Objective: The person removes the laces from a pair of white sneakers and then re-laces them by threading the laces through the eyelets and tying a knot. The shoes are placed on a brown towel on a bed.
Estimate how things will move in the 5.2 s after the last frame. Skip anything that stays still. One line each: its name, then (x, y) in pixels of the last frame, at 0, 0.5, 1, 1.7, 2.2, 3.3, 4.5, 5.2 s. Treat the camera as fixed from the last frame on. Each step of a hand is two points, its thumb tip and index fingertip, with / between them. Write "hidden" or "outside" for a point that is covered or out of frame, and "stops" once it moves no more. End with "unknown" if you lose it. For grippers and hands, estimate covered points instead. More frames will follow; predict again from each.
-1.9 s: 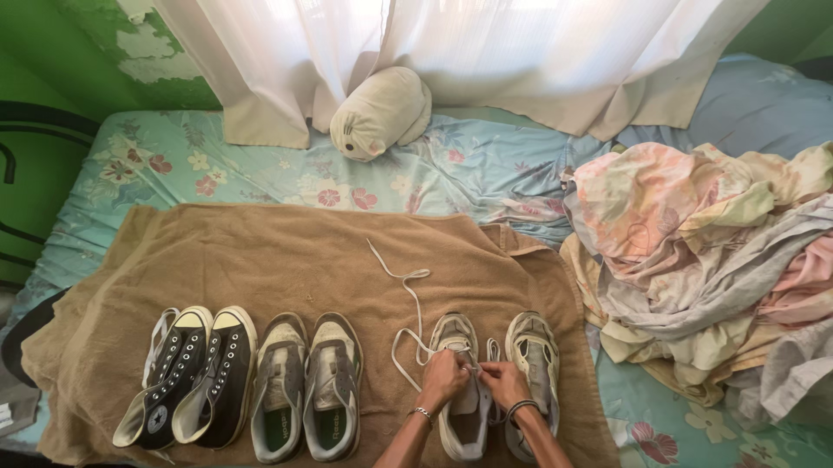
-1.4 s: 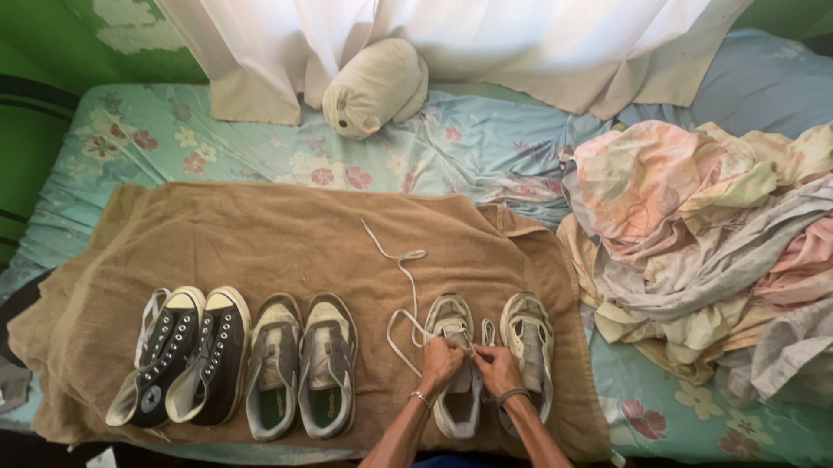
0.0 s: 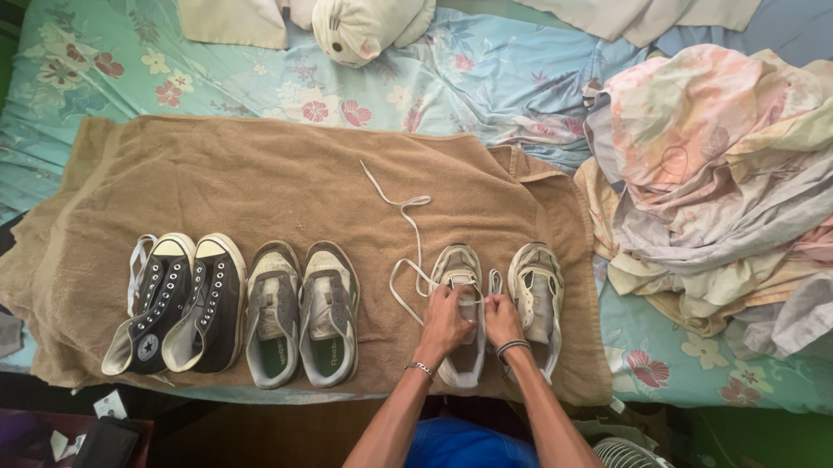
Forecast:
white shoelace: (419, 269) (421, 267) (419, 269) (432, 281) (428, 284) (476, 305) (440, 289) (440, 289)
left hand: (471, 324)/(468, 293) (473, 309)/(473, 301) (484, 306)/(467, 301) (484, 312)/(473, 321) (473, 314)/(474, 318) (468, 304)/(464, 305) (438, 313)/(437, 309) (434, 313)/(435, 308)
right hand: (490, 298)/(490, 300) (489, 299)/(487, 301) (484, 303)/(486, 302) (525, 316)/(534, 307) (504, 308)/(506, 311) (816, 403)/(801, 412) (463, 289)/(465, 289) (445, 311)/(445, 307)

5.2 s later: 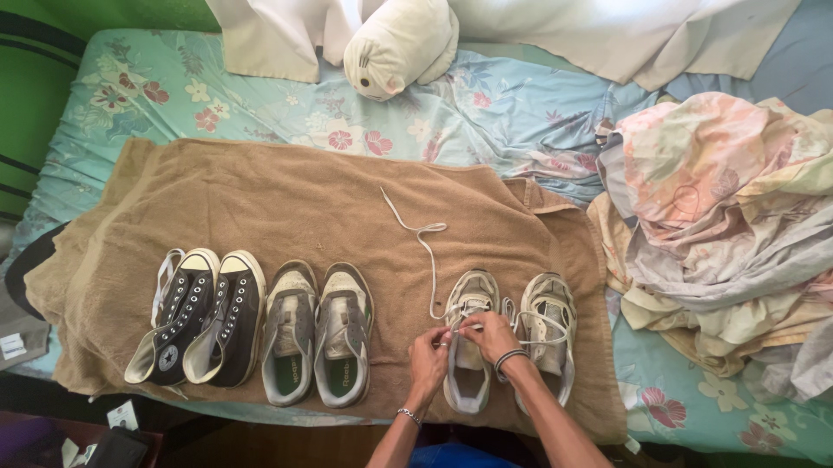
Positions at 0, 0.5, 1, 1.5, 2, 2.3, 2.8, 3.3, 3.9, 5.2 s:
left hand: (449, 334)/(450, 329) (451, 332)/(449, 329) (450, 333)/(450, 325) (451, 328)/(455, 332) (457, 329)/(459, 328) (461, 330)/(461, 329) (459, 327)/(460, 331) (391, 315)/(397, 315) (225, 324)/(223, 322) (279, 168)/(291, 178)
right hand: (460, 333)/(460, 329) (460, 327)/(460, 326) (458, 326)/(460, 329) (458, 329)/(460, 326) (471, 335)/(473, 326) (473, 336)/(472, 331) (477, 334)/(480, 319) (510, 339)/(515, 340) (509, 339)/(511, 342) (505, 351)/(508, 340)

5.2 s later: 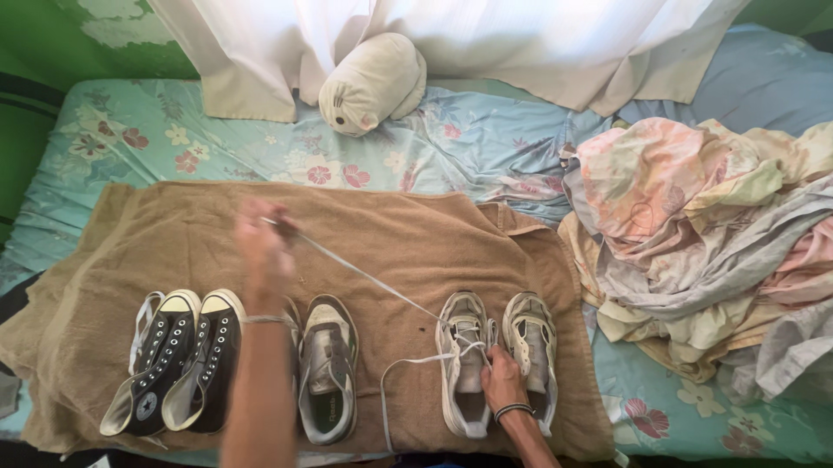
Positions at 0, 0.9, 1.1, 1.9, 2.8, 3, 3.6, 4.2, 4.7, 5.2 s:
white shoelace: (445, 328) (431, 296) (435, 279) (417, 279) (441, 301) (430, 293) (432, 289) (438, 328) (423, 300) (415, 289)
left hand: (256, 201)/(269, 210) (432, 205)/(442, 174) (359, 129)/(350, 81) (263, 56)/outside (448, 299)/(451, 288) (436, 285)/(436, 287) (424, 305)/(431, 315) (426, 283)/(428, 284) (386, 229)/(403, 235) (300, 111)/(327, 125)
right hand: (485, 365)/(488, 354) (418, 315)/(416, 313) (440, 316)/(439, 312) (430, 304)/(433, 310) (428, 244)/(424, 248) (435, 217)/(426, 218) (459, 55)/(447, 64) (438, 288)/(442, 304) (427, 312)/(426, 312) (429, 313)/(430, 313)

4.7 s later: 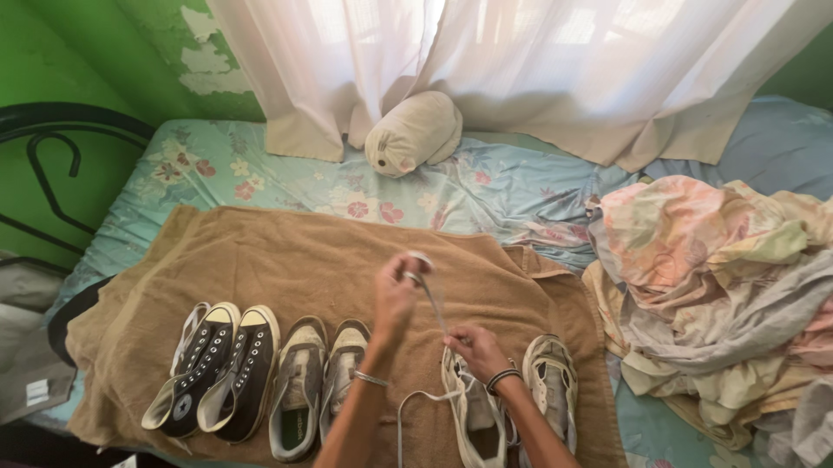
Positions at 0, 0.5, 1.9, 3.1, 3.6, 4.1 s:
white shoelace: (442, 328) (437, 315) (460, 373) (437, 364) stops
left hand: (415, 257)/(429, 264) (355, 153)/(376, 165) (477, 329)/(473, 327) (477, 367)/(476, 372) (476, 367)/(473, 369) (480, 378)/(474, 366)
right hand: (446, 340)/(444, 341) (447, 343)/(448, 343) (481, 376)/(484, 373) (488, 378)/(488, 373) (489, 371)/(486, 373) (496, 370)/(494, 376)

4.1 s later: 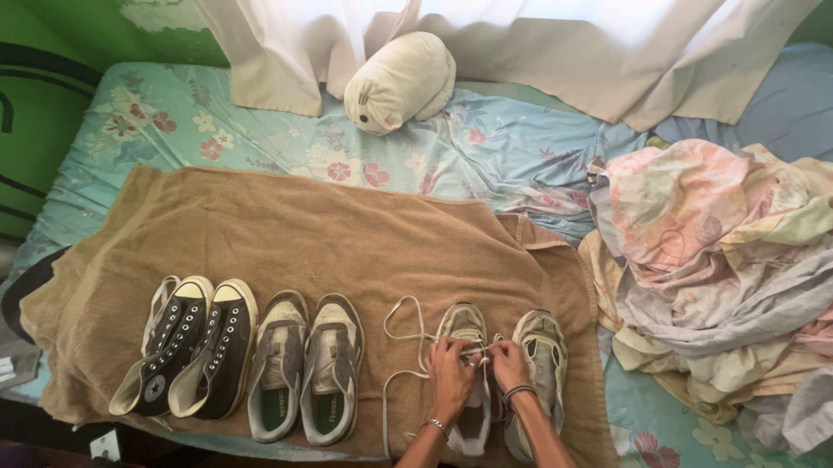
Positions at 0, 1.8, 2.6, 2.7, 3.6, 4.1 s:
white shoelace: (427, 338) (492, 355) (465, 347) stops
left hand: (476, 357)/(470, 344) (450, 350)/(445, 356) (450, 355)/(449, 359) (448, 355)/(447, 359) (452, 360)/(454, 362) (447, 364)/(452, 356)
right hand: (492, 344)/(490, 349) outside (465, 352)/(465, 351) stops

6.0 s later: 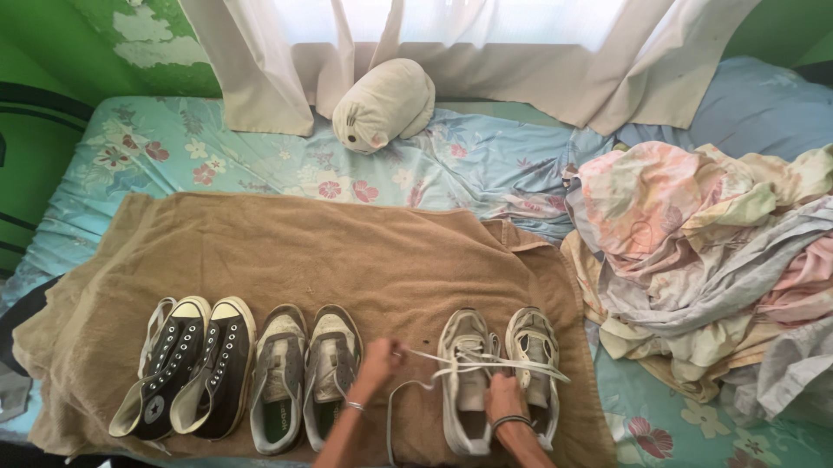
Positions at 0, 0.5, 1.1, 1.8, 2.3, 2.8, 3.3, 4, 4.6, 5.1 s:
white shoelace: (466, 363) (447, 362) (443, 363) (458, 358) (433, 358) stops
left hand: (404, 348)/(403, 356) (210, 316)/(205, 317) (136, 320)/(147, 318) (455, 344)/(462, 337) (468, 368)/(470, 355) (482, 367)/(482, 359) (474, 366)/(473, 367) (475, 372)/(472, 379) (474, 380)/(474, 377) (471, 372)/(472, 373)
right hand: (489, 389)/(494, 391) (488, 391)/(494, 394) (482, 391)/(494, 390) (485, 371)/(487, 369) (487, 376)/(487, 372) (489, 375)/(489, 369) (486, 375)/(487, 370) (484, 377)/(486, 370) stops

